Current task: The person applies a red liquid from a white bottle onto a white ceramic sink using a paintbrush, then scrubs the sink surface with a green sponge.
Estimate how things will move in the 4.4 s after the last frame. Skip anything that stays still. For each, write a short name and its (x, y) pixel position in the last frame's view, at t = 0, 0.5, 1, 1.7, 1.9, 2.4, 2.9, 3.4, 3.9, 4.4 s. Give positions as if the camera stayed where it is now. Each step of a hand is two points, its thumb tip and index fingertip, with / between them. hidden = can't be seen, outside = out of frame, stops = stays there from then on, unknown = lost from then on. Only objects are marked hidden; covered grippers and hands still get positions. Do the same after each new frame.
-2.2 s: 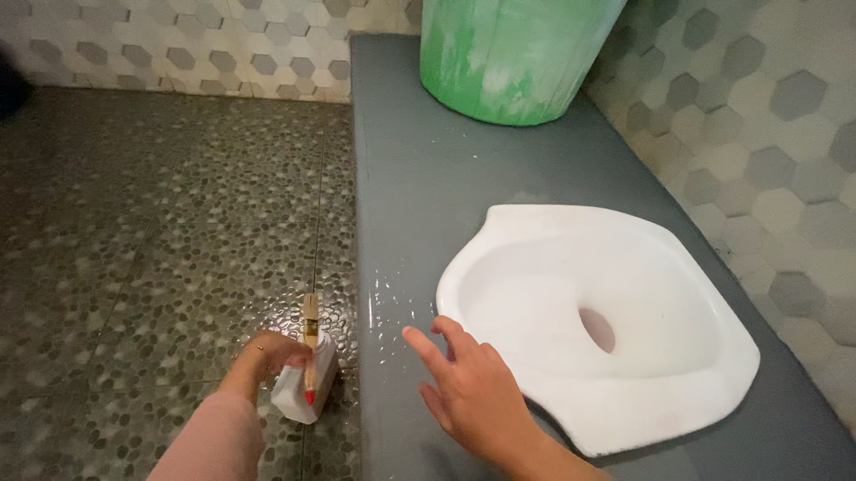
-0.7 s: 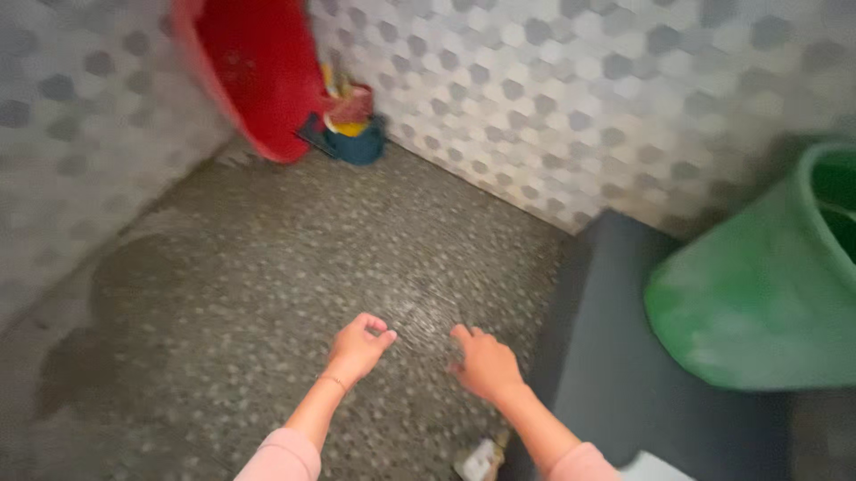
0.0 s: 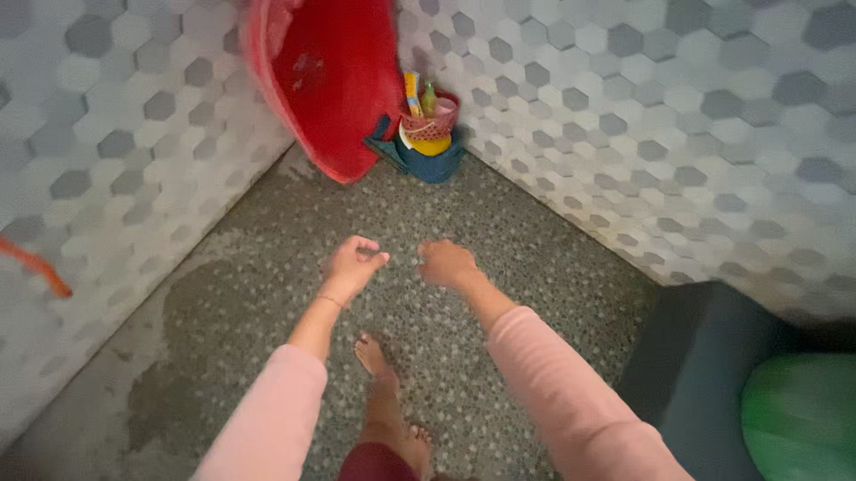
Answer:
green squeegee with sponge edge: (385, 150) (385, 150) (457, 300) (591, 372) (635, 332) (632, 292) (640, 293) (642, 282) (715, 402) (690, 247)
left hand: (386, 257)/(375, 250) (422, 339)/(405, 324) (471, 440)/(449, 407) (481, 439)/(452, 418) (536, 415)/(506, 387) (542, 336)/(518, 308) (558, 312)/(540, 284) (574, 295)/(559, 261) (586, 326)/(573, 284) (675, 177)/(667, 142)
right hand: (425, 269)/(426, 251) (452, 311)/(453, 289) (461, 309)/(463, 302) (578, 378)/(583, 394) (621, 325)/(621, 359) (627, 299)/(625, 315) (635, 275)/(638, 304) (642, 263)/(644, 282) (674, 370)/(681, 373) (707, 277)/(712, 276)

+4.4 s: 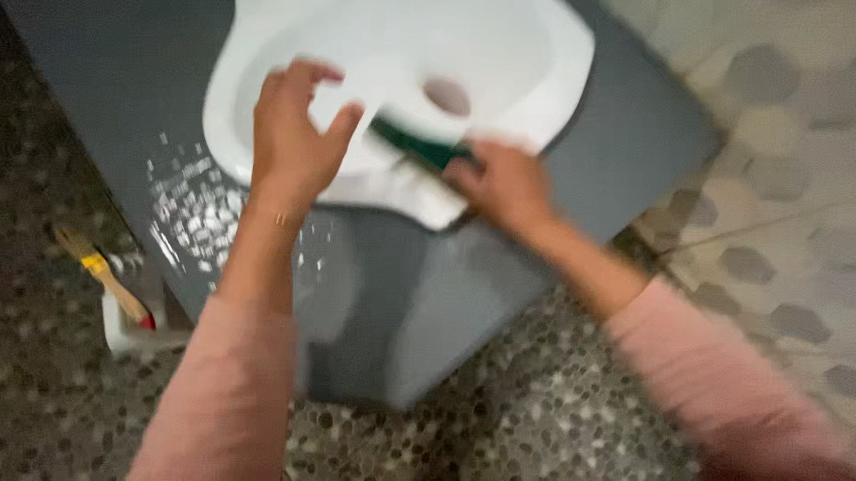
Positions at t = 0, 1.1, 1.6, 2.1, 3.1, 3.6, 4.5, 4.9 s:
green squeegee with sponge edge: (435, 155) (432, 196) (436, 200) (482, 187) (437, 212) (478, 192) (432, 210) (477, 189)
left hand: (359, 105)/(336, 75) (384, 238)/(373, 225) (382, 245)/(368, 239) (382, 245)/(368, 240) (370, 255)/(358, 247) (357, 249)/(346, 242) (384, 229)/(366, 221) (400, 190)/(381, 184)
right hand: (461, 175)/(471, 172) (443, 207)/(444, 196) (445, 213)/(450, 206) (476, 184)/(483, 180) (444, 215)/(454, 208) (468, 192)/(482, 187) (438, 220)/(440, 216) (477, 196)/(483, 197)

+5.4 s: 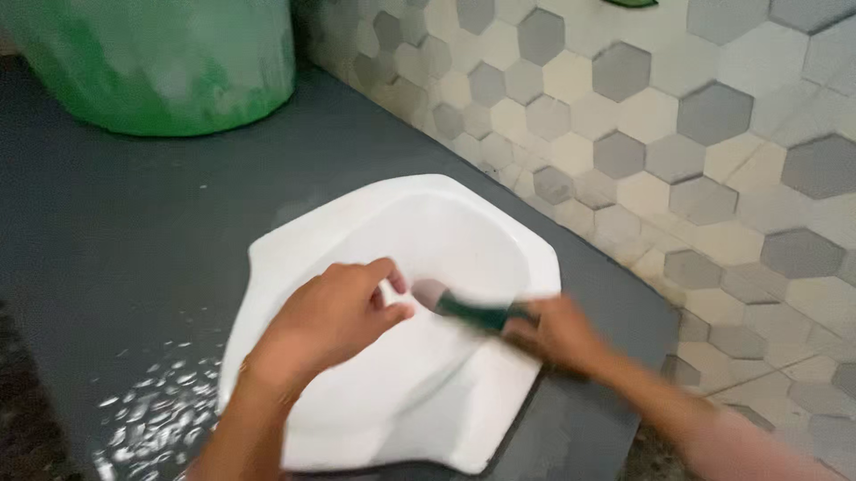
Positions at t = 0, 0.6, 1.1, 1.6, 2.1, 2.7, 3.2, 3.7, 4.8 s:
green squeegee with sponge edge: (495, 321) (492, 232) (493, 200) (336, 260) (419, 225) (355, 257) (327, 268) (429, 226) (394, 224)
left hand: (411, 315)/(398, 298) (248, 398)/(254, 386) (333, 393)/(324, 380) (306, 372)/(299, 352) (295, 364)/(290, 342) (292, 368)/(287, 343) (317, 358)/(314, 332) (480, 340)/(474, 348) (396, 218)/(404, 230)
right hand: (508, 330)/(511, 319) (500, 231)/(506, 228) (495, 201)/(522, 205) (337, 260)/(346, 267) (382, 219)/(395, 232) (354, 254)/(362, 253) (330, 257)/(336, 246) (429, 211)/(447, 207) (400, 221)/(400, 239)

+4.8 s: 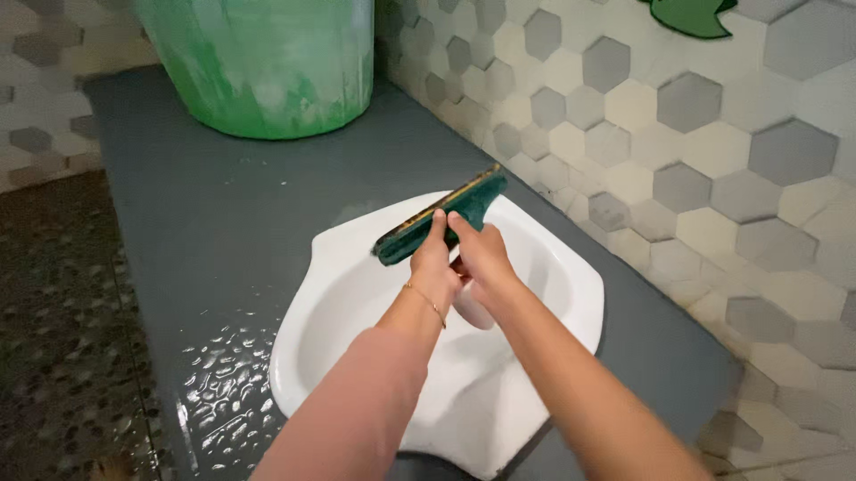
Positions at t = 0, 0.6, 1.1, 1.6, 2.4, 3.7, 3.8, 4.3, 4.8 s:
green squeegee with sponge edge: (441, 216) (449, 216) (406, 219) (420, 215) (393, 234) (393, 242) (451, 219) (409, 314) (434, 361)
left hand: (442, 210)/(448, 223) (448, 208)/(444, 221) (404, 218)/(406, 222) (465, 343)/(457, 315) (340, 418)/(343, 357) (350, 362)/(348, 321) (346, 362)/(348, 321) (355, 351)/(357, 309) (359, 355)/(357, 315)
right hand: (453, 214)/(450, 232) (367, 377)/(382, 364) (427, 248)/(413, 268) (426, 207)/(436, 210) (387, 224)/(400, 227) (396, 244)/(403, 237) (458, 219)/(457, 213) (435, 300)/(413, 304) (453, 332)/(440, 341)

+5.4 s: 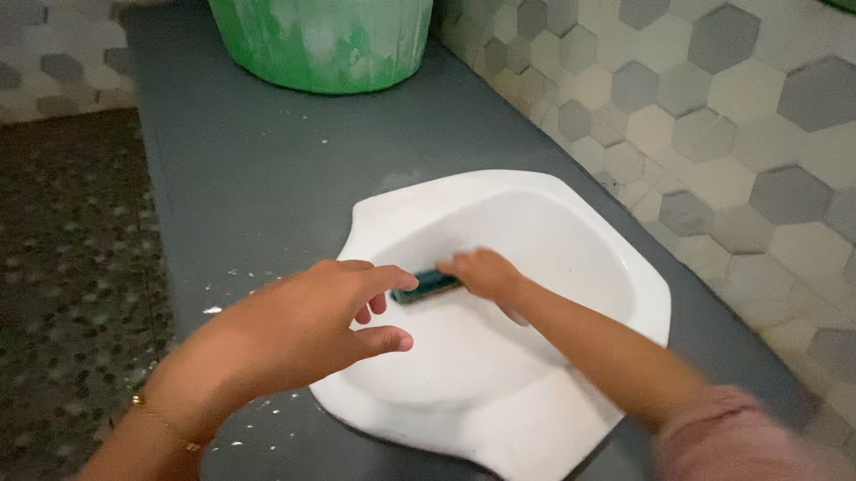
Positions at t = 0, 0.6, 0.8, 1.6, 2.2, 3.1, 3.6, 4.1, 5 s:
green squeegee with sponge edge: (433, 282) (463, 346) (413, 292) (358, 335) (397, 234) (427, 210) (422, 213) (415, 256) (498, 194)
left hand: (414, 343)/(409, 289) (402, 341)/(397, 291) (400, 340)/(401, 288) (372, 297)/(369, 255) (354, 287)/(356, 247) (365, 297)/(366, 254) (372, 301)/(368, 253) (370, 289)/(374, 239) (375, 308)/(371, 271)
right hand: (465, 276)/(445, 273) (486, 321)/(473, 327) (438, 297)/(416, 294) (383, 324)/(356, 317) (390, 238)/(386, 222) (419, 207)/(411, 198) (409, 206)/(407, 201) (374, 249)/(372, 244) (489, 184)/(498, 184)

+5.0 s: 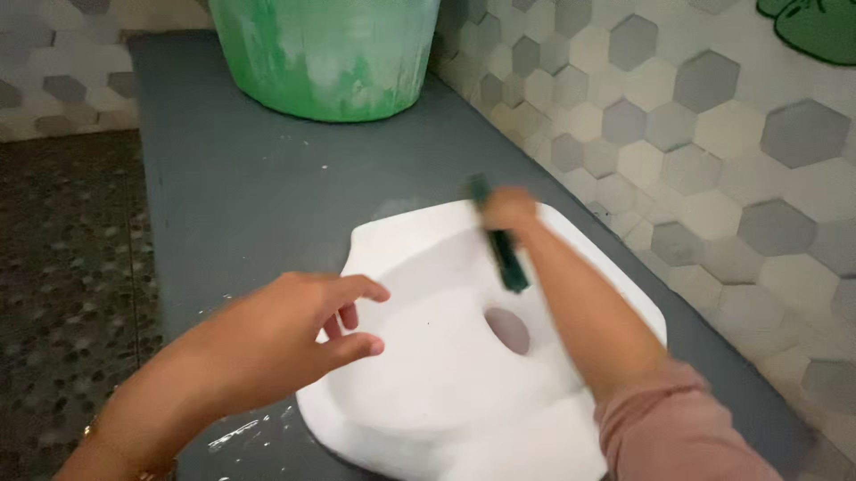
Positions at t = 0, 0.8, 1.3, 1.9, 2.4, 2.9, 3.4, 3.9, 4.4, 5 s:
green squeegee with sponge edge: (498, 234) (563, 219) (555, 238) (539, 231) (537, 225) (557, 227) (615, 357) (662, 347) (617, 374) (458, 327)
left hand: (383, 345)/(379, 309) (392, 341)/(379, 311) (406, 348)/(396, 315) (421, 356)/(418, 317) (462, 375)/(460, 333) (460, 373)/(450, 336) (446, 355)/(436, 313) (439, 356)/(436, 314) (405, 338)/(400, 297) (429, 338)/(427, 291)
right hand: (489, 224)/(498, 224) (556, 240)/(565, 243) (548, 260)/(548, 261) (543, 249)/(544, 248) (540, 242)/(540, 247) (549, 243)/(536, 247) (589, 348)/(594, 336) (570, 352)/(578, 337) (575, 355)/(595, 359) (472, 310)/(481, 309)

